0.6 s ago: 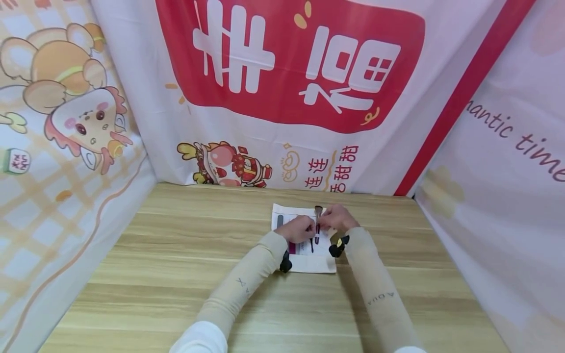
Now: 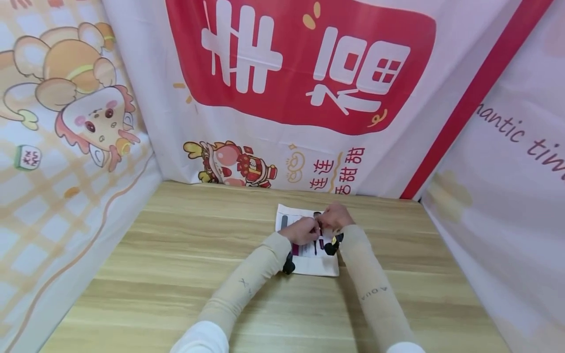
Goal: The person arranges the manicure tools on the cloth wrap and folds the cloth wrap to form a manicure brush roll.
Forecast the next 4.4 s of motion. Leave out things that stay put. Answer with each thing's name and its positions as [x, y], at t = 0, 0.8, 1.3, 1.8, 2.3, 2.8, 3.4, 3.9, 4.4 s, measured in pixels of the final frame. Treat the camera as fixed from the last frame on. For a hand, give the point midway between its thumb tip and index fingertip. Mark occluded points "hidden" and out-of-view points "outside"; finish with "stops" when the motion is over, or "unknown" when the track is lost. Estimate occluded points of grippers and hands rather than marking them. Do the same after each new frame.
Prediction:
large brush with dark red handle: [320, 231] [321, 240] [305, 222] stops
left hand: [311, 236] [313, 236] [293, 222] [281, 215] [279, 221] [266, 241] [273, 272] [271, 258] [269, 256]
right hand: [316, 220] [318, 227] [329, 223] [321, 262] [312, 278] [327, 249] [323, 230] [336, 258] [337, 260]

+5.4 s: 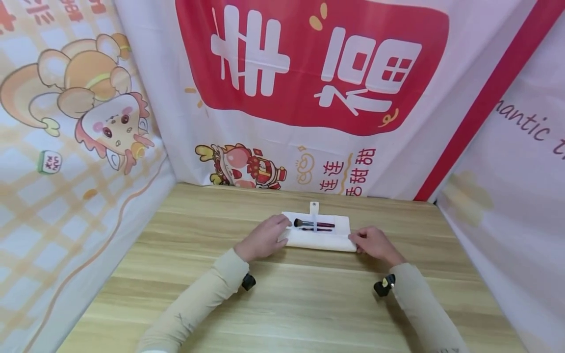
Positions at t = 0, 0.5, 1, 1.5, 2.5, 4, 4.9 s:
left hand: [285, 232] [290, 244] [289, 241] [288, 232] [305, 226] stops
right hand: [347, 241] [346, 237] [339, 244] [340, 235] [335, 220] [310, 217] [310, 227]

